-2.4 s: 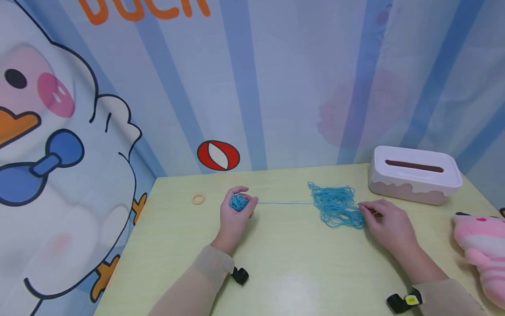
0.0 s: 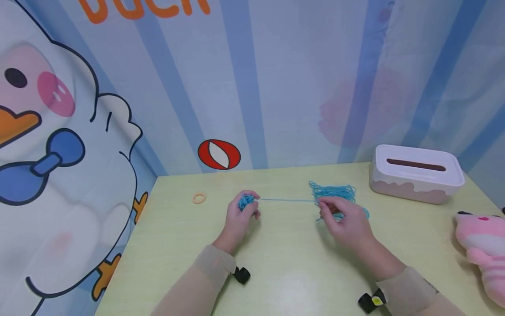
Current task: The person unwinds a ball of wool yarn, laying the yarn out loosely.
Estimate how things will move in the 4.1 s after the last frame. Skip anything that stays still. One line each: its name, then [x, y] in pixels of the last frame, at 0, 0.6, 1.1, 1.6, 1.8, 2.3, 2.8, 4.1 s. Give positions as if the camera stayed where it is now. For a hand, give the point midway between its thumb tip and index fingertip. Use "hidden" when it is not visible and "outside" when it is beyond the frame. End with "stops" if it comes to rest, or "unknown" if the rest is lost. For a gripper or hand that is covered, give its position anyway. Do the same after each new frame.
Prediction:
right hand: [314, 200] [330, 196] [345, 192] [350, 200] [348, 206] [307, 198] [266, 203] [326, 196]

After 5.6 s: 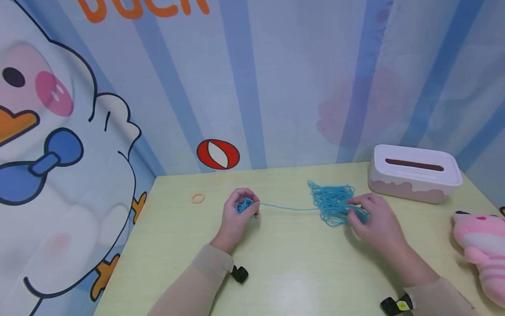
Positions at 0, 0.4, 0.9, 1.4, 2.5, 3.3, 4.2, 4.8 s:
blue yarn ball: [245, 206] [245, 206] [247, 206] [248, 208] [241, 201] [237, 199] [242, 200] [242, 200]
loose blue yarn: [335, 204] [331, 197] [325, 190] [329, 193] [323, 191] [329, 193] stops
left hand: [256, 195] [256, 195] [257, 195] [259, 196] [254, 192] [246, 190] [253, 190] [252, 190]
right hand: [340, 204] [326, 208] [315, 195] [262, 201] [317, 187] [346, 194] [269, 195] [264, 198]

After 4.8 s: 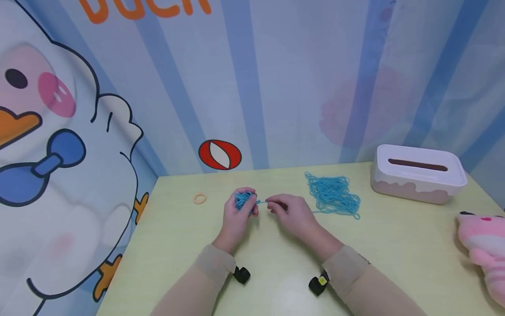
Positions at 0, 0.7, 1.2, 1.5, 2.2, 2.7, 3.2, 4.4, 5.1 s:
right hand: [266, 199] [297, 191] [327, 187] [349, 187] [332, 192] [265, 197] [269, 199] [337, 189] [345, 200]

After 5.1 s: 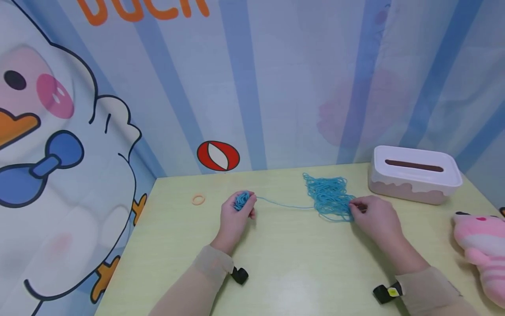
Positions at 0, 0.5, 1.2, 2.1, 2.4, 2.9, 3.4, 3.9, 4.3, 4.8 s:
right hand: [342, 200] [289, 194] [277, 194] [325, 189] [337, 189] [352, 194] [341, 193] [268, 196] [271, 202] [299, 191]

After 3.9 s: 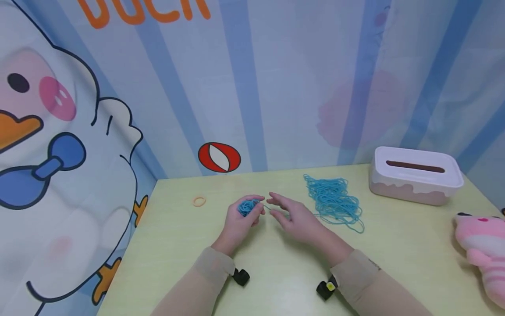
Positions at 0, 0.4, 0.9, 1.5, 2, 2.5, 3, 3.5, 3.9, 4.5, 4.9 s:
right hand: [269, 197] [272, 203] [300, 192] [333, 191] [343, 199] [301, 194] [265, 209] [284, 200] [307, 196] [336, 193] [350, 194]

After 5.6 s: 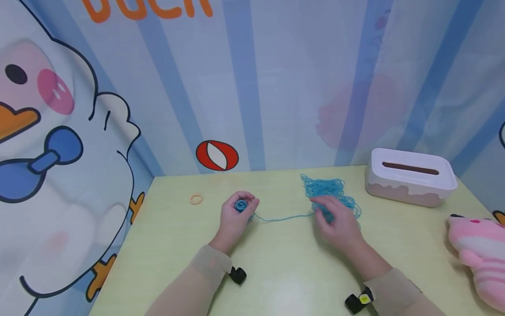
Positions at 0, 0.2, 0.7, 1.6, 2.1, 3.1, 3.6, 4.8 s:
right hand: [308, 201] [273, 205] [265, 207] [305, 193] [329, 188] [325, 198] [278, 218] [350, 186]

